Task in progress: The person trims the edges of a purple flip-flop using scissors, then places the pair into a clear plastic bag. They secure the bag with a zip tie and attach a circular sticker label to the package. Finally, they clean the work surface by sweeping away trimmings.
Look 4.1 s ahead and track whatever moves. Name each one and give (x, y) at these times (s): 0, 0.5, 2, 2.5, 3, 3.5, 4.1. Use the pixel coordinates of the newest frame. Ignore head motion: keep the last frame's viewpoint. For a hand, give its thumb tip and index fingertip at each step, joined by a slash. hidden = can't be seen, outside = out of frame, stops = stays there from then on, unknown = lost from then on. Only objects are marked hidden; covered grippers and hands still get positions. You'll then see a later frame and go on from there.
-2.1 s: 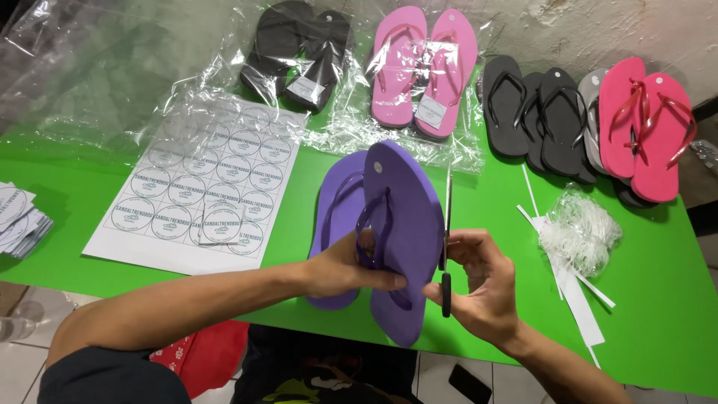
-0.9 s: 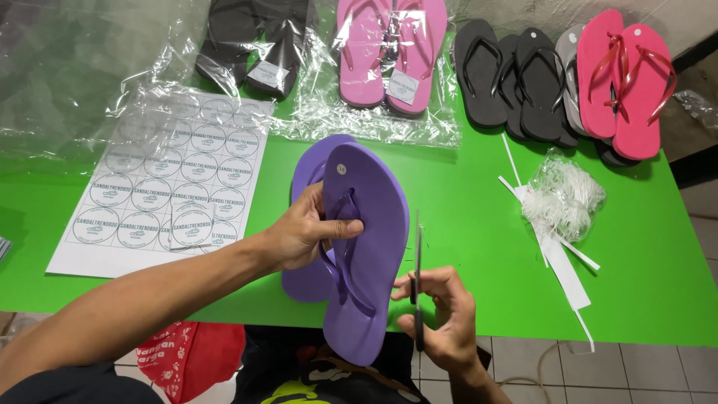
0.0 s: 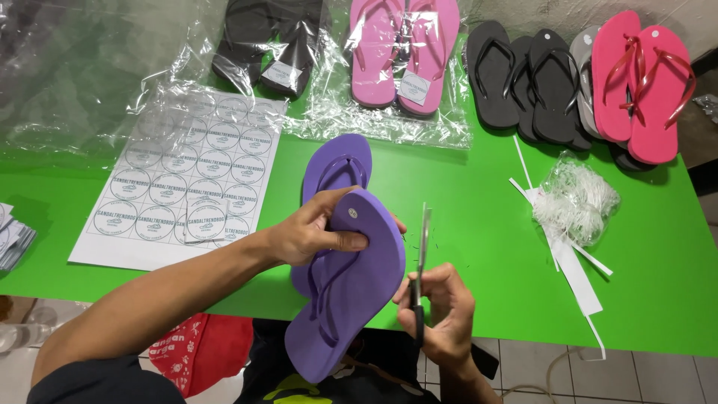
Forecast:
purple flip-flop: (351, 281) (348, 293) (349, 269) (352, 265) (363, 284) (373, 214) (322, 201)
black-handled scissors: (418, 283) (434, 317) (430, 320) (428, 306) (462, 291) (487, 284) (432, 297)
left hand: (367, 245)/(392, 222) (374, 258)/(373, 246) (401, 269)/(416, 257) (405, 258)/(411, 249) (412, 314)/(397, 285) (351, 290)/(325, 249) (379, 274)/(379, 254)
right hand: (396, 312)/(412, 287) (416, 346)/(434, 312) (406, 350)/(432, 319) (405, 326)/(430, 311) (427, 308)/(442, 300) (440, 287)/(451, 281) (397, 316)/(412, 304)

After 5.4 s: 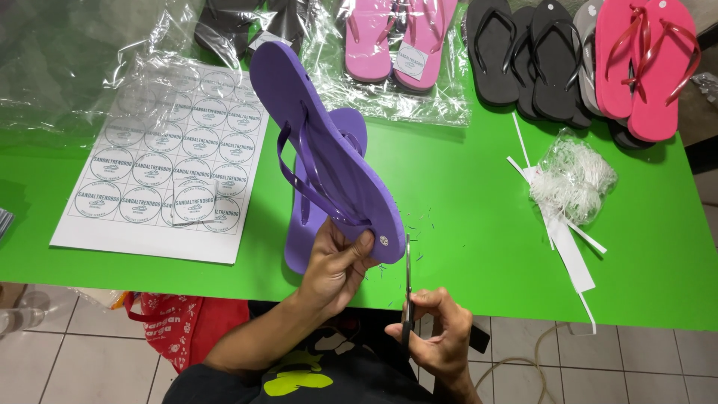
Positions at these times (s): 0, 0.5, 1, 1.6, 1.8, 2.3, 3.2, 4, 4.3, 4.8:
purple flip-flop: (329, 160) (322, 156) (318, 156) (317, 153) (317, 154) (329, 159) (340, 160) (348, 166) stops
left hand: (370, 238)/(364, 209) (366, 241)/(361, 209) (364, 241)/(360, 207) (364, 245)/(358, 213) (362, 246)/(358, 211) (365, 250)/(362, 218) (367, 268)/(365, 232) (367, 272)/(362, 242) (366, 274)/(360, 246) (366, 275)/(363, 251)
right hand: (387, 328)/(413, 301) (382, 337)/(409, 303) (388, 337)/(411, 302) (385, 329)/(412, 299) (391, 338)/(411, 303) (395, 332)/(415, 303) (398, 347)/(416, 308) (394, 342)/(415, 308) (388, 335)/(415, 303) (396, 343)/(415, 306)

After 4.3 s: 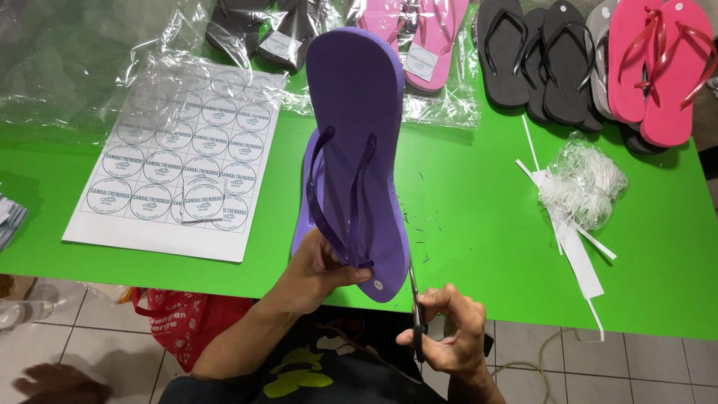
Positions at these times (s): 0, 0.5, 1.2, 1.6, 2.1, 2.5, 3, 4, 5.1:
purple flip-flop: (358, 166) (362, 168) (367, 172) (366, 173) (371, 177) (387, 191) (360, 206) (355, 200) (362, 205)
black-handled scissors: (415, 301) (418, 303) (420, 305) (426, 298) (421, 295) (431, 283) (403, 304) (410, 302) (409, 307)
left hand: (373, 274)/(368, 247) (373, 276)/(370, 252) (373, 280)/(368, 246) (372, 279)/(370, 248) (372, 280)/(371, 239) (381, 293)/(376, 258) (361, 235)/(357, 210) (353, 227)/(352, 193) (360, 230)/(358, 199)
right hand: (394, 336)/(422, 305) (403, 344)/(421, 308) (407, 348)/(423, 308) (411, 343)/(427, 308) (403, 337)/(427, 303) (401, 302)/(417, 291) (378, 318)/(398, 306) (399, 344)/(417, 308) (396, 348)/(414, 309)

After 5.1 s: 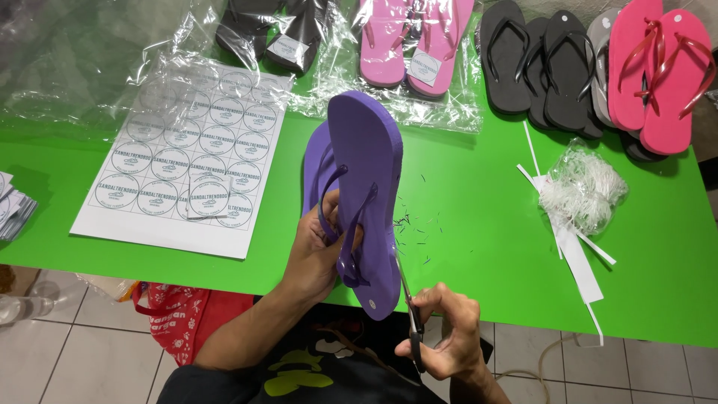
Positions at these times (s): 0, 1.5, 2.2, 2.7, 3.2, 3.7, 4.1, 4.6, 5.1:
purple flip-flop: (366, 204) (363, 252) (364, 277) (357, 292) (361, 310) (360, 310) (361, 306) stops
black-handled scissors: (409, 306) (440, 311) (431, 335) (419, 325) (396, 326) (397, 327) (405, 327) (398, 318) (405, 316)
left hand: (364, 228)/(362, 199) (351, 251)/(353, 201) (347, 252)/(341, 183) (344, 238)/(323, 220) (351, 260)/(335, 238) (352, 261)/(336, 239) (355, 259)/(341, 237) (358, 260)/(344, 235) (360, 261)/(355, 235)
right hand: (397, 346)/(414, 309) (421, 335)/(433, 316) (413, 370)/(428, 353) (404, 387)/(407, 323) (393, 360)/(404, 336) (384, 357)/(407, 337) (397, 361)/(410, 331) (392, 344)/(404, 326) (402, 353)/(413, 322)

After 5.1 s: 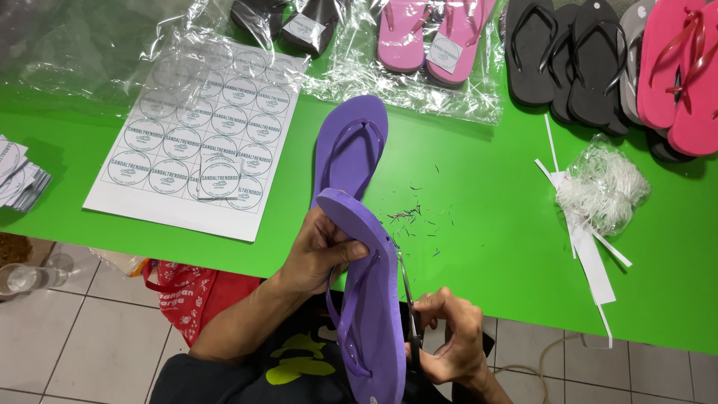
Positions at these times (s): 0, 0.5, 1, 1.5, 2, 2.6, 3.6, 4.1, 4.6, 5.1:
black-handled scissors: (409, 307) (410, 304) (409, 297) (406, 294) (403, 293) (400, 292) (404, 282) (408, 291) (415, 285) (414, 291)
left hand: (367, 250)/(363, 223) (369, 250)/(372, 222) (371, 251)/(373, 217) (361, 228)/(373, 210) (363, 225)/(373, 199) (360, 225)/(372, 200) (365, 230)/(378, 205) (369, 226)/(374, 183) (374, 230)/(374, 192) (371, 227)/(368, 195)
right hand: (405, 344)/(417, 314) (414, 322)/(422, 309) (406, 324)/(419, 298) (413, 316)/(417, 298) (396, 318)/(410, 292) (396, 313)/(408, 297) (391, 312)/(411, 290) (395, 322)/(411, 292) (399, 317)/(420, 292) (401, 331)/(417, 296)

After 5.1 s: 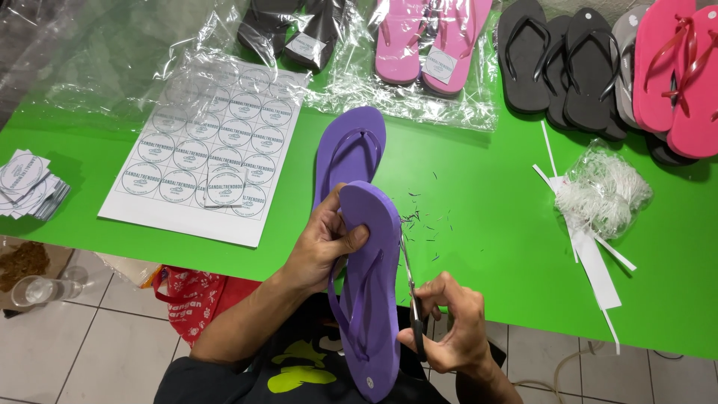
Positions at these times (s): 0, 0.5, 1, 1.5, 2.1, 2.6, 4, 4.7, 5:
purple flip-flop: (369, 286) (371, 284) (369, 285) (357, 280) (354, 281) (339, 281) (335, 278) (349, 284) (350, 285)
black-handled scissors: (413, 294) (418, 299) (420, 292) (421, 289) (415, 279) (410, 299) (397, 294) (394, 274) (399, 274)
left hand: (368, 231)/(367, 200) (371, 233)/(365, 206) (377, 238)/(363, 220) (368, 231)/(363, 209) (366, 233)/(359, 214) (362, 243)/(364, 217) (353, 225)/(349, 201) (361, 224)/(361, 193) (362, 224)/(364, 191)
right hand: (400, 333)/(416, 300) (407, 348)/(424, 309) (404, 331)/(424, 295) (409, 336)/(423, 299) (401, 327)/(418, 293) (404, 346)/(414, 307) (380, 337)/(397, 296) (375, 306)/(400, 279) (378, 308)/(406, 280)

